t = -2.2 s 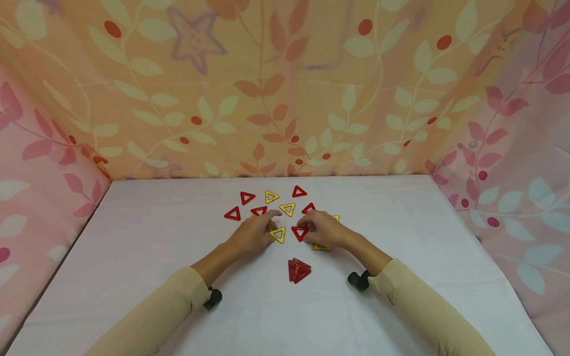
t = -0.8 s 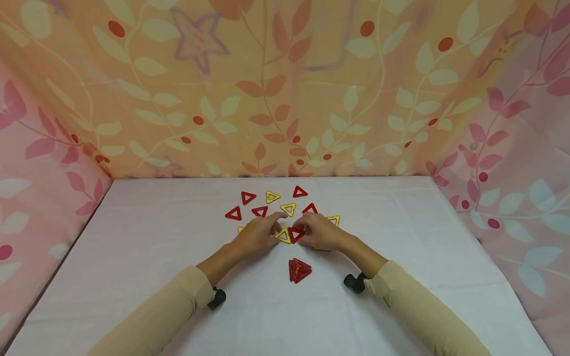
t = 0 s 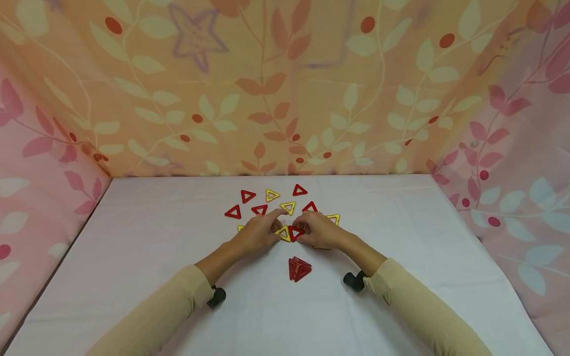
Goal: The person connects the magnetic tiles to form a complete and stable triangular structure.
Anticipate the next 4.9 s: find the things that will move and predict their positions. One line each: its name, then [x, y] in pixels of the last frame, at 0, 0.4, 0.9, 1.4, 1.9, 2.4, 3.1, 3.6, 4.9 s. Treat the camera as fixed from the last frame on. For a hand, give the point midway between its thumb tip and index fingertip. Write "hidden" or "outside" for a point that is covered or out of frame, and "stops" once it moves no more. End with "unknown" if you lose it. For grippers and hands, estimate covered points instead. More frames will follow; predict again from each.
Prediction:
yellow triangular magnetic tile: [320, 245] [320, 245] [320, 245] [320, 245] [320, 245] [320, 245] [319, 243] [311, 243] [303, 242]
right hand: [293, 235] [293, 234] [293, 234] [292, 234] [299, 235] [318, 240] [318, 245] [310, 245] [303, 243]

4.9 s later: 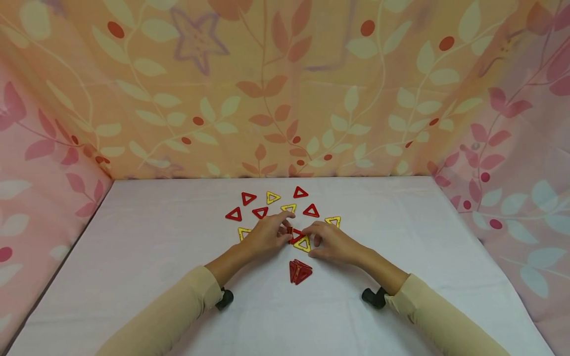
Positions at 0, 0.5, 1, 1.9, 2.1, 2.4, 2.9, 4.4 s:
yellow triangular magnetic tile: [304, 244] [303, 244] [301, 240] [297, 238] stops
right hand: [304, 246] [304, 245] [304, 242] [297, 237] [296, 236] [296, 235] [295, 236] [331, 228]

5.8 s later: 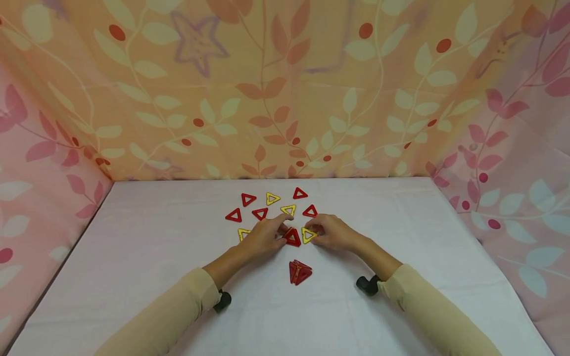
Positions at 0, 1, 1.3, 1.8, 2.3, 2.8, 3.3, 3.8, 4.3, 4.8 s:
yellow triangular magnetic tile: [289, 235] [289, 235] [289, 235] [289, 236] [288, 235] [288, 235] [288, 236] [289, 241] [289, 247] [288, 249]
red triangular magnetic tile: [293, 236] [293, 237] [293, 237] [293, 237] [293, 237] [292, 237] [292, 238] [293, 242] [293, 248] [292, 251]
yellow triangular magnetic tile: [293, 239] [294, 239] [294, 239] [294, 240] [294, 240] [293, 239] [293, 240] [294, 244] [294, 250] [292, 253]
yellow triangular magnetic tile: [308, 235] [305, 235] [305, 235] [303, 235] [297, 234] [296, 234] [296, 235] [296, 240] [296, 246] [296, 248]
left hand: [290, 232] [290, 232] [290, 232] [290, 232] [290, 232] [290, 232] [290, 233] [291, 238] [290, 243] [285, 245]
right hand: [306, 237] [303, 236] [303, 236] [300, 236] [297, 236] [295, 235] [295, 237] [295, 240] stops

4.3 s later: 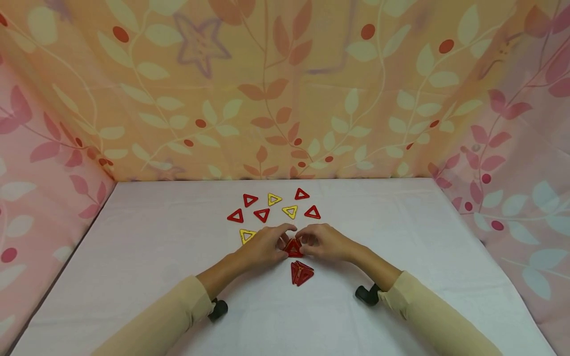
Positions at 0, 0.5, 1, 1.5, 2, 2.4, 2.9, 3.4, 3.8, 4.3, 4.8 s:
yellow triangular magnetic tile: [247, 236] [247, 236] [247, 236] [247, 236] [250, 237] [256, 237] [264, 236] [270, 234] [275, 232] [279, 232] [283, 231]
red triangular magnetic tile: [313, 213] [313, 213] [313, 213] [313, 213] [312, 214] [311, 220] [308, 225] [304, 227] [301, 228] stops
left hand: [292, 244] [287, 246] [262, 227] [243, 227] [250, 233] [256, 232] [263, 231] [270, 230] [274, 228] [278, 228] [282, 227]
right hand: [296, 246] [299, 242] [315, 216] [314, 212] [311, 214] [309, 219] [305, 224] [301, 227] [297, 228] stops

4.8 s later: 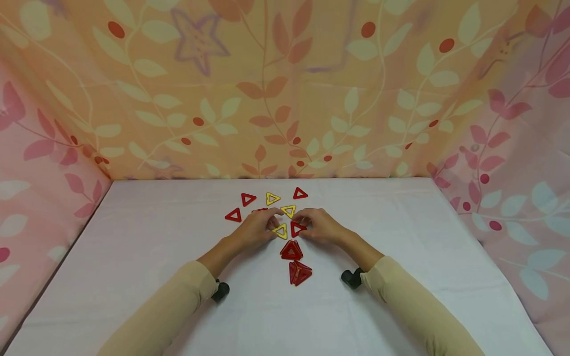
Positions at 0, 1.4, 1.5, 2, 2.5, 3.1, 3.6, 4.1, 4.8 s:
left hand: [280, 227] [285, 227] [285, 226] [285, 226] [286, 223] [285, 221] [266, 206] [261, 210] [264, 215]

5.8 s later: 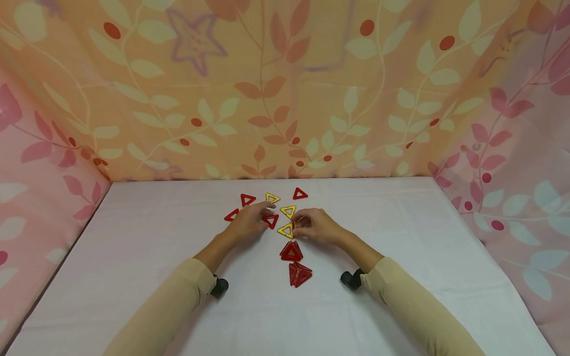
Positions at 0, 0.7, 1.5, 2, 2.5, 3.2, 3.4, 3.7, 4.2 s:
red triangular magnetic tile: [271, 221] [276, 221] [281, 222] [281, 222] [282, 222] [284, 223] stops
left hand: [271, 217] [275, 217] [278, 217] [278, 217] [279, 214] [280, 216] [281, 224] stops

